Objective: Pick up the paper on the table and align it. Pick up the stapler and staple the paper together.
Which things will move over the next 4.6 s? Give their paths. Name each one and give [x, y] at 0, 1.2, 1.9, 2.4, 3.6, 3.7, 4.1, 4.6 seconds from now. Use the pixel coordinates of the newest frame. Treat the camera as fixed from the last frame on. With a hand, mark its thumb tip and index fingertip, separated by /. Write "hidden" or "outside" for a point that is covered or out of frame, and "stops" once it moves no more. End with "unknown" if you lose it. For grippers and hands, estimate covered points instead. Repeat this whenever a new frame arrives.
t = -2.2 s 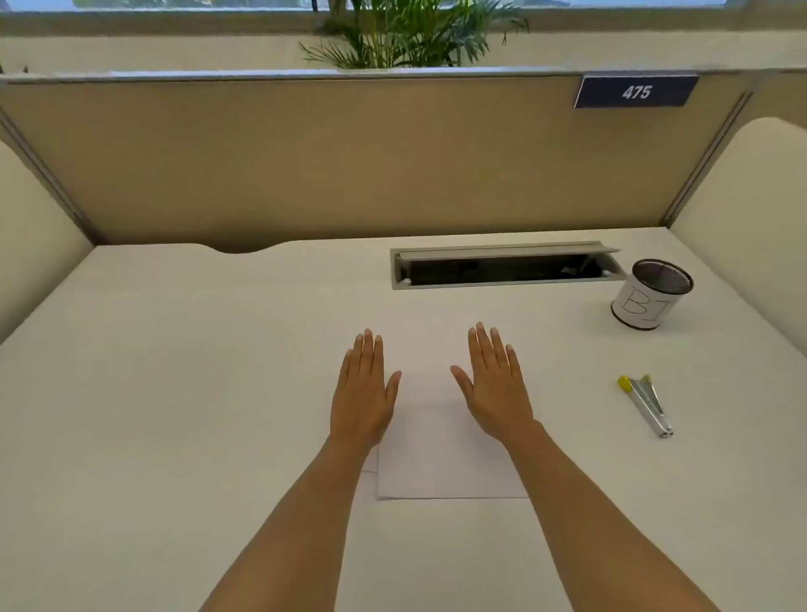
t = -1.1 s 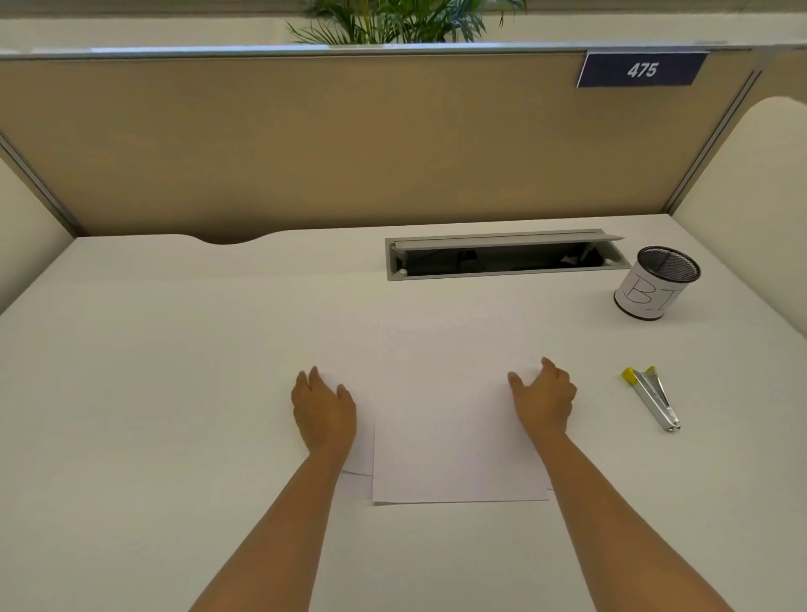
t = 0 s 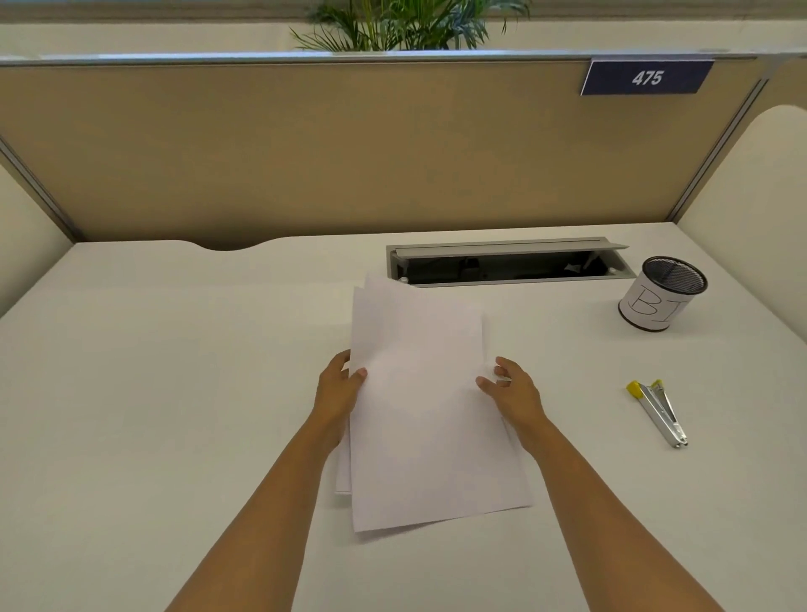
stack of white paper sheets: [426, 399] [436, 311] [391, 244] [427, 349] [430, 312] [421, 335] [428, 306] [428, 317]
left hand: [361, 368]/[357, 351] [387, 296]/[384, 292] [355, 284]/[358, 274] [331, 368]/[321, 350] [326, 346]/[324, 330] [329, 356]/[330, 340] [319, 339]/[323, 328] [327, 354]/[331, 338]
right hand: [478, 378]/[497, 357] [470, 325]/[476, 310] [467, 312]/[479, 288] [495, 347]/[506, 324] [521, 321]/[523, 310] [516, 339]/[515, 326] [527, 322]/[531, 312] [513, 345]/[514, 327]

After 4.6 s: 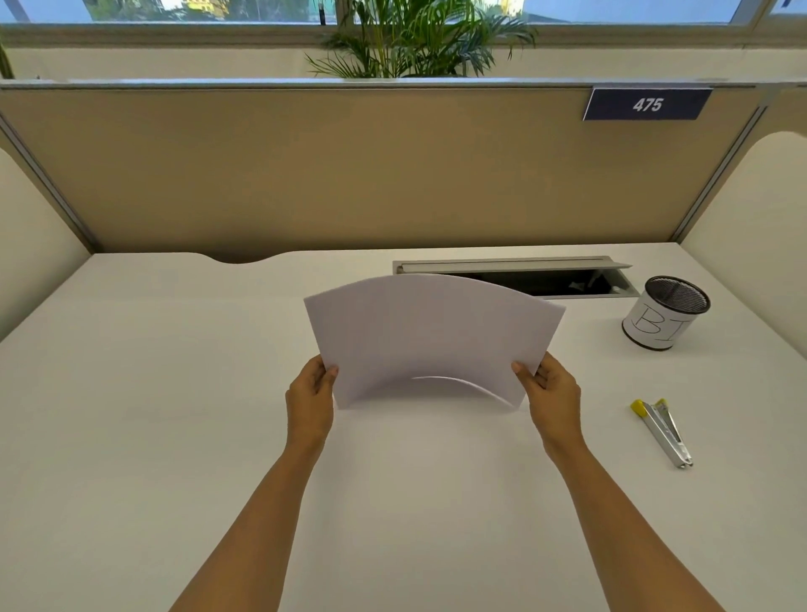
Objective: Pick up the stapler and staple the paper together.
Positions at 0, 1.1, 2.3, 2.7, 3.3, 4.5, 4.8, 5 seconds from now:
stack of white paper sheets: [432, 332] [434, 325] [432, 309] [440, 298] [454, 300] stops
silver stapler with yellow tip: [663, 433] [663, 433] [541, 406] [435, 442] [415, 436] [406, 428] stops
left hand: [332, 366]/[337, 350] [343, 364]/[341, 358] [356, 358]/[351, 351] [369, 352]/[364, 344] [378, 353]/[373, 344] stops
right hand: [516, 361]/[517, 343] [572, 338]/[571, 331] [539, 393]/[524, 382] [427, 405]/[412, 413] [403, 390]/[386, 407] [390, 384]/[383, 406] [391, 379]/[385, 401] [392, 383]/[379, 401]

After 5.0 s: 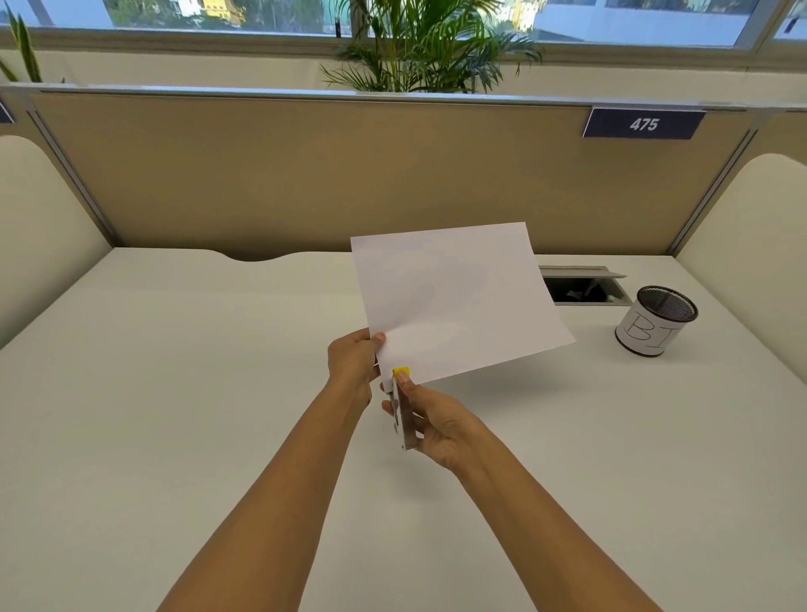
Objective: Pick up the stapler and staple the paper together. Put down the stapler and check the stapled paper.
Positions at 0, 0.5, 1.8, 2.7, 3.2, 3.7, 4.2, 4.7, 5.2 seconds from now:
stack of white paper sheets: [456, 300] [434, 308] [419, 292] [440, 319] [448, 311] [458, 240] [456, 190] [452, 185] [440, 189]
silver stapler with yellow tip: [403, 408] [450, 408] [658, 426] stops
left hand: [382, 340]/[380, 333] [373, 313]/[369, 305] [391, 229]/[398, 215] [415, 234]/[414, 220] [352, 200]/[355, 196] [341, 119]/[343, 113] outside outside [471, 32]/[447, 56]
right hand: [394, 373]/[381, 390] [438, 378]/[436, 375] [645, 418]/[663, 416] [507, 286]/[511, 269] [530, 269]/[529, 258] [559, 182]/[567, 174] [569, 126]/[576, 117] [565, 121]/[568, 121] [483, 110]/[480, 112]

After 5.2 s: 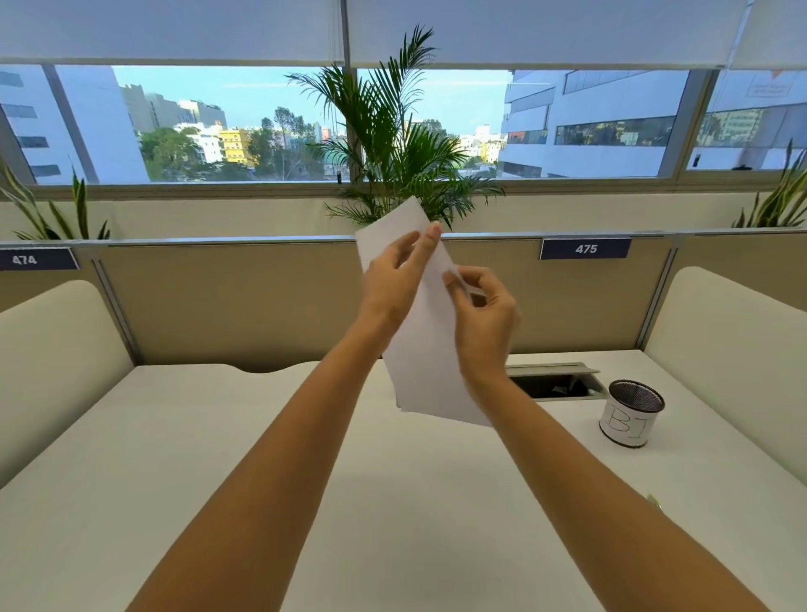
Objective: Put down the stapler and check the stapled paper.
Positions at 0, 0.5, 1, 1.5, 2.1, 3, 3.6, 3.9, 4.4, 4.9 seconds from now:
stack of white paper sheets: [425, 322] [396, 318] [421, 328] [422, 306] [420, 306] [364, 344] [343, 373] [345, 400] [347, 426] [342, 401]
left hand: [437, 233]/[424, 236] [364, 263]/[377, 248] [347, 267]/[347, 250] [352, 286]/[349, 271] [348, 281]/[350, 270] [338, 305]/[347, 296] [301, 318]/[312, 308] [293, 351]/[296, 345] [305, 425]/[296, 420] [292, 404]/[296, 401]
right hand: [450, 272]/[449, 271] [469, 287]/[482, 269] [483, 284]/[493, 276] [485, 277]/[496, 263] [479, 291]/[487, 276] [350, 331]/[353, 315] [385, 370]/[379, 381] [386, 394]/[397, 386] [384, 423]/[403, 423] [382, 396]/[391, 392]

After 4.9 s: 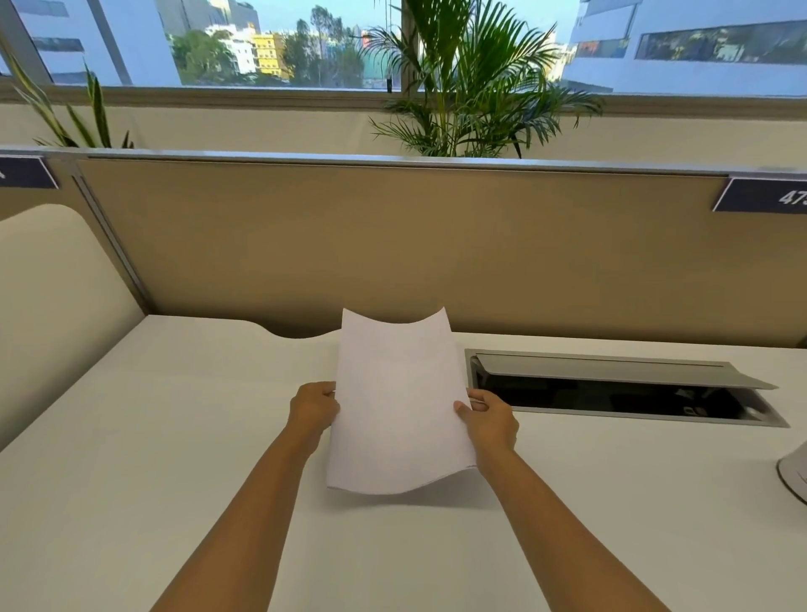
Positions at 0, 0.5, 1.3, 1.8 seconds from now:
left hand: [334, 402]/[339, 394] [331, 387]/[325, 381] [320, 394]/[318, 390] [324, 393]/[326, 398]

